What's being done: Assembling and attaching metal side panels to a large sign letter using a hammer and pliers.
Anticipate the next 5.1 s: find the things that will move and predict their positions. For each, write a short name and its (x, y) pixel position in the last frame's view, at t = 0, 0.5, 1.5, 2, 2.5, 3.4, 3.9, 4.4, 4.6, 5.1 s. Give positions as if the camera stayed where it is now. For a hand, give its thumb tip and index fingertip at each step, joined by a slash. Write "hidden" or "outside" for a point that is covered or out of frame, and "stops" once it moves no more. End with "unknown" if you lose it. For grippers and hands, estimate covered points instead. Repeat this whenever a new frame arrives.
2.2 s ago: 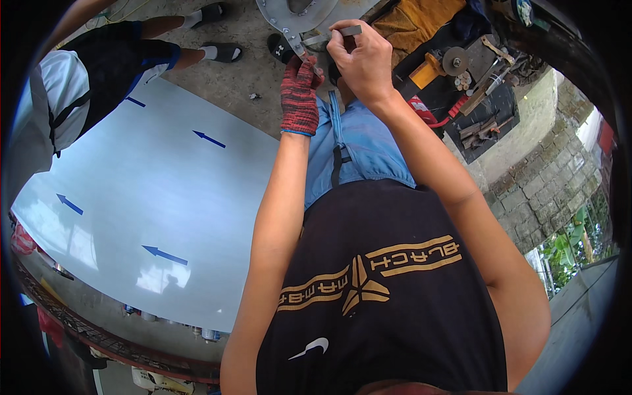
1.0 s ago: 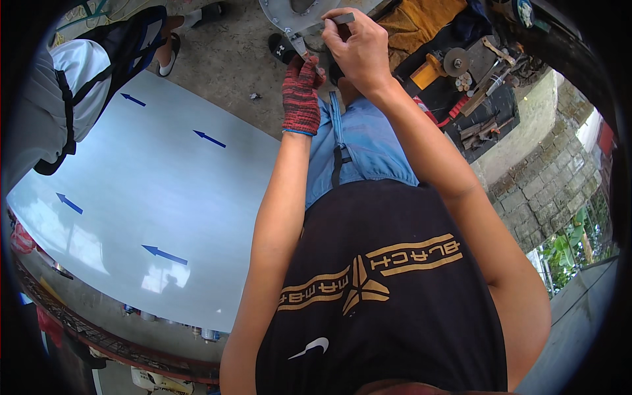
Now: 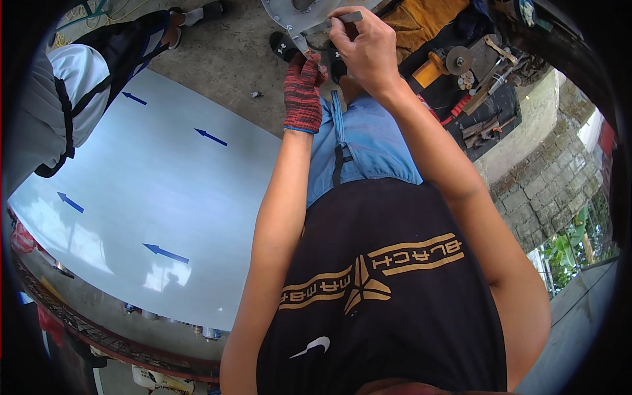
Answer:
large metal sign letter: (298, 11) (299, 11) outside outside outside outside (297, 3) stops
thin flat metal strip: (338, 21) (337, 30) outside hidden hidden hidden hidden hidden hidden hidden
large soldering iron with wooden handle: hidden hidden hidden outside (510, 5) (372, 80) (372, 82) (371, 83) (371, 83) (373, 72)
right hand: (333, 23)/(335, 16) (332, 32)/(332, 24) outside outside (499, 23)/(495, 20) (409, 118)/(410, 103) (408, 117)/(409, 104) (407, 119)/(408, 107) (406, 119)/(408, 107) (412, 112)/(414, 102)

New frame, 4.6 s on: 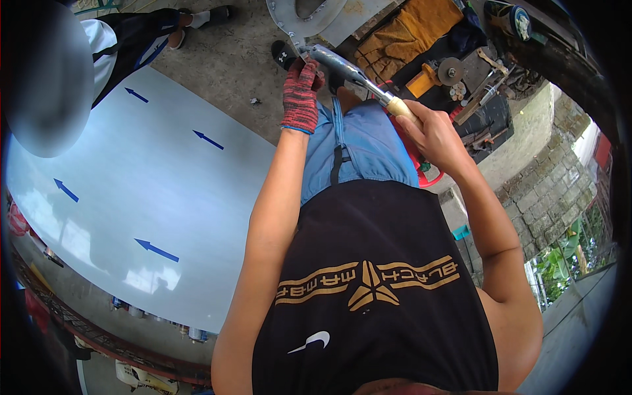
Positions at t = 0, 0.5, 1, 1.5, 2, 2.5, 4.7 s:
large metal sign letter: (304, 14) (305, 14) (306, 16) (306, 16) (307, 17) (307, 15) outside
large soldering iron with wooden handle: (368, 85) (371, 74) (369, 73) (369, 73) (368, 73) (372, 72) outside
right hand: (401, 118)/(402, 108) (406, 110)/(408, 103) (405, 107)/(407, 101) (404, 107)/(407, 100) (402, 106)/(405, 101) (408, 106)/(411, 102) outside

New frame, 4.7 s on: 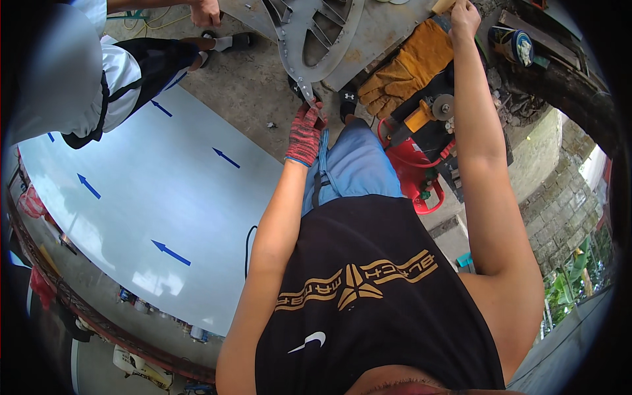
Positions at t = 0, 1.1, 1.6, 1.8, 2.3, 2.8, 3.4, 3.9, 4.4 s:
large metal sign letter: (314, 32) (311, 9) (317, 9) (315, 9) (318, 8) (318, 8) (318, 8) (318, 8) (312, 24)
large soldering iron with wooden handle: (444, 5) outside outside outside outside hidden hidden hidden hidden
left hand: (313, 110)/(312, 100) (311, 100)/(314, 99) (314, 99)/(316, 97) (310, 107)/(311, 104) (251, 344)/(256, 353) (201, 294)/(205, 296) (232, 152)/(228, 137) (257, 126)/(259, 113) (294, 95)/(305, 85)
right hand: outside (412, 116)/(414, 109) (417, 133)/(419, 127) (400, 141)/(404, 135) (365, 183)/(368, 180) (353, 172)/(356, 168) (354, 169)/(357, 164) (344, 157)/(345, 151) (318, 118)/(320, 104)

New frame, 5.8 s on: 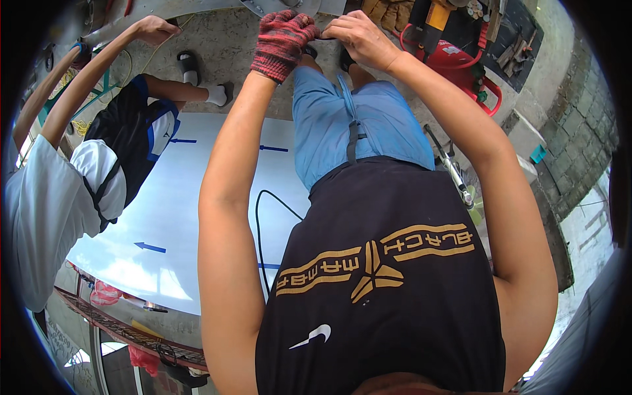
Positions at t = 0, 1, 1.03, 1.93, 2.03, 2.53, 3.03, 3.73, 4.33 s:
large metal sign letter: (291, 5) (286, 4) (285, 4) (293, 1) outside outside outside outside outside
left hand: (304, 37)/(316, 31) (305, 37)/(312, 31) (305, 37)/(312, 31) (309, 39)/(316, 33) (307, 40)/(313, 33) (305, 34)/(310, 26) (310, 30)/(314, 28) (310, 31)/(313, 17) (309, 30)/(313, 11)
right hand: (340, 39)/(325, 35) (343, 35)/(322, 33) (342, 35)/(322, 33) (354, 25)/(363, 9) (351, 37)/(357, 34) (333, 25)/(346, 37) (338, 29)/(346, 39) (328, 34)/(335, 33) (326, 44)/(328, 34)

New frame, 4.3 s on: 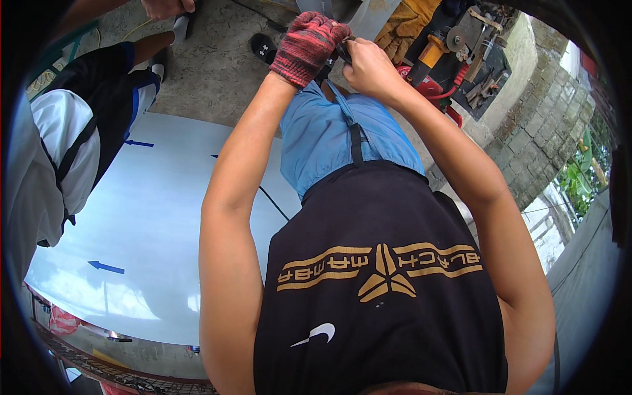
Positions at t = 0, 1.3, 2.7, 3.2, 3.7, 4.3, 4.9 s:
large metal sign letter: (334, 8) outside outside (329, 13) (347, 31) (344, 19) outside
left hand: (334, 46)/(348, 31) (251, 110)/(250, 109) (336, 42)/(330, 44) (333, 38)/(327, 41) (314, 50)/(313, 45) (281, 100)/(281, 94) (268, 103)/(263, 101)
right hand: (350, 64)/(351, 55) (390, 112)/(386, 109) (356, 52)/(353, 36) (358, 61)/(367, 51) (367, 45)/(371, 42) (364, 38)/(367, 34) (406, 91)/(407, 83)

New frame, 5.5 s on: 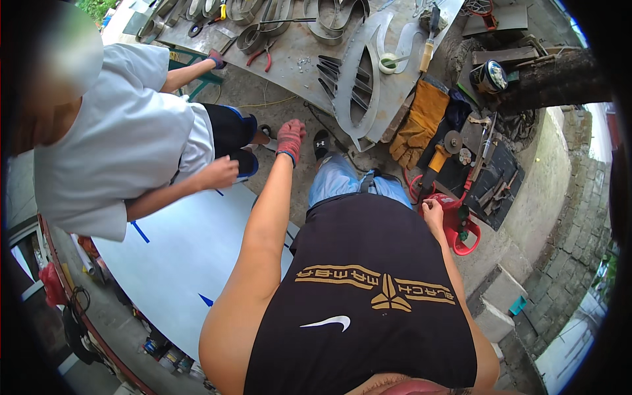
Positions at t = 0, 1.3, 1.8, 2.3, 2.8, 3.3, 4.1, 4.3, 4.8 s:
pair of dark metal bars: (288, 21) (285, 25) (397, 146) (395, 158) (385, 149) (380, 151) (375, 152) stops
left hand: (298, 119)/(299, 121) (290, 20)/(290, 22) (371, 151)/(375, 143) (341, 178)/(334, 168) (315, 178)/(312, 171) (316, 183)/(314, 177) (312, 186)/(310, 181) (314, 183)/(311, 176) (369, 162)/(364, 136)
right hand: (424, 203)/(425, 201) (393, 221)/(395, 220) (380, 163)/(398, 123) (392, 157)/(385, 159) (384, 143)/(377, 145) (379, 145)/(374, 146) (372, 147)/(367, 151) (373, 142)/(369, 146) (364, 152)/(357, 149)

